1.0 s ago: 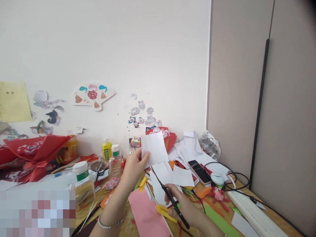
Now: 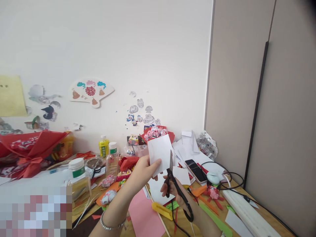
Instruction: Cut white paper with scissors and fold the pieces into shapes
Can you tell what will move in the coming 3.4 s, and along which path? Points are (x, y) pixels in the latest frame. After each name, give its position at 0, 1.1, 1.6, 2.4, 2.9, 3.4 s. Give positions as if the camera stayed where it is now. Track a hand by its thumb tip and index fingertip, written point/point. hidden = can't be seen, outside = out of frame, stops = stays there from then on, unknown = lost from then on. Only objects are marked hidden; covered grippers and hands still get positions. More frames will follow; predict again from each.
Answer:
left hand: (162, 161)/(160, 167) (164, 162)/(165, 167) (164, 161)/(163, 169) (162, 161)/(163, 167) (162, 161)/(162, 166) (157, 153)/(156, 159)

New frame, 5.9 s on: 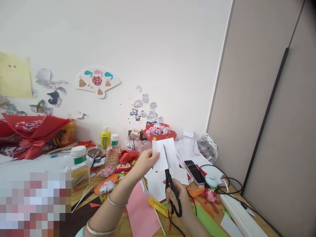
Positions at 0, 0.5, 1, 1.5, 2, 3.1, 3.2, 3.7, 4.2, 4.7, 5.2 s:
black-handled scissors: (168, 176) (170, 177) (172, 177) (173, 178) (174, 178) (166, 185) (165, 182) (162, 185) stops
white paper piece: (163, 155) (163, 156) (162, 156) (165, 163) (165, 164) (152, 172) (148, 174) (157, 189) (162, 186) (163, 181) (163, 181)
left hand: (161, 154)/(160, 158) (162, 154)/(161, 159) (161, 155)/(161, 159) (166, 160)/(166, 167) (166, 162)/(166, 168) (157, 169)/(155, 173) (153, 170)/(151, 174) (162, 184)/(161, 195) (165, 188)/(161, 194) (161, 180)/(159, 187) (160, 179)/(157, 186)

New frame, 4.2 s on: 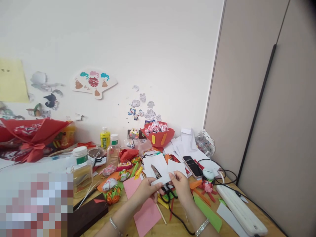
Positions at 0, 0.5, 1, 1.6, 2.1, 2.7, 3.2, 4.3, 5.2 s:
white paper piece: (162, 180) (162, 176) (162, 176) (167, 181) (165, 181) (165, 188) (163, 190) (162, 187) (164, 189)
left hand: (165, 182)/(161, 188) (160, 175)/(159, 182) (159, 174)/(157, 181) (165, 189)/(161, 192) (166, 186)/(160, 190) (166, 182)/(166, 193) (168, 188)/(163, 189) (163, 182)/(160, 187) (162, 184)/(161, 188)
right hand: (169, 173)/(170, 180) (171, 172)/(171, 177) (172, 172)/(171, 175) (169, 174)/(169, 176) (165, 178)/(167, 185) (169, 175)/(170, 183) (164, 179)/(162, 180) (163, 184)/(160, 184) (164, 183)/(162, 184)

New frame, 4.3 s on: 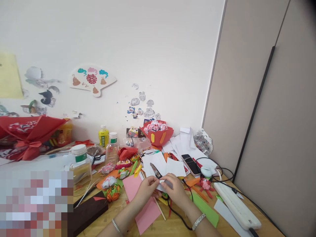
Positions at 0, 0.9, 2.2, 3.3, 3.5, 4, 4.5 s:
white paper piece: (161, 184) (163, 186) (162, 189) (161, 190) (161, 192) (158, 173) (160, 171)
left hand: (162, 179)/(159, 184) (162, 181)/(160, 186) (160, 184)/(159, 191) (156, 188)/(157, 195) (158, 187)/(157, 195) (157, 175)/(153, 181) (160, 175)/(156, 180)
right hand: (162, 182)/(160, 181) (163, 181)/(161, 182) (163, 182)/(161, 186) (164, 182)/(163, 188) (162, 182)/(161, 188) (162, 185)/(156, 182) (164, 180)/(159, 182)

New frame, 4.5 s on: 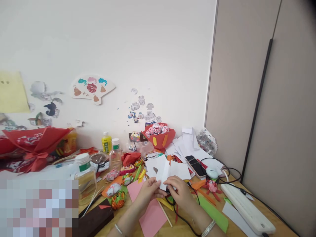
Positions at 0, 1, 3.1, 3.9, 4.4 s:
white paper piece: (163, 176) (166, 177) (169, 188) (166, 195) (169, 198)
left hand: (163, 180)/(160, 185) (170, 185)/(163, 190) unknown
right hand: (168, 185)/(163, 187) (167, 185)/(167, 184) (169, 180)/(166, 177) (166, 187)/(161, 185) (166, 185)/(165, 185)

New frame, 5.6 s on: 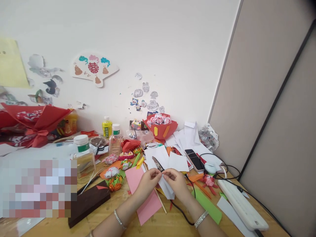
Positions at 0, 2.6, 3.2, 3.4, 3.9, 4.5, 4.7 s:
white paper piece: (166, 185) (157, 167) (161, 164) (162, 164) (162, 163) (162, 164) (167, 168)
left hand: (163, 174)/(162, 178) (153, 164)/(151, 169) (159, 168)/(156, 174) (160, 168)/(157, 174) (165, 173)/(160, 175) (165, 175)/(161, 176) (165, 176)/(159, 180)
right hand: (164, 176)/(161, 175) (156, 173)/(149, 165) (160, 176)/(159, 173) (162, 173)/(162, 173) (164, 174)/(163, 167) (169, 168)/(168, 163) (173, 163)/(173, 157)

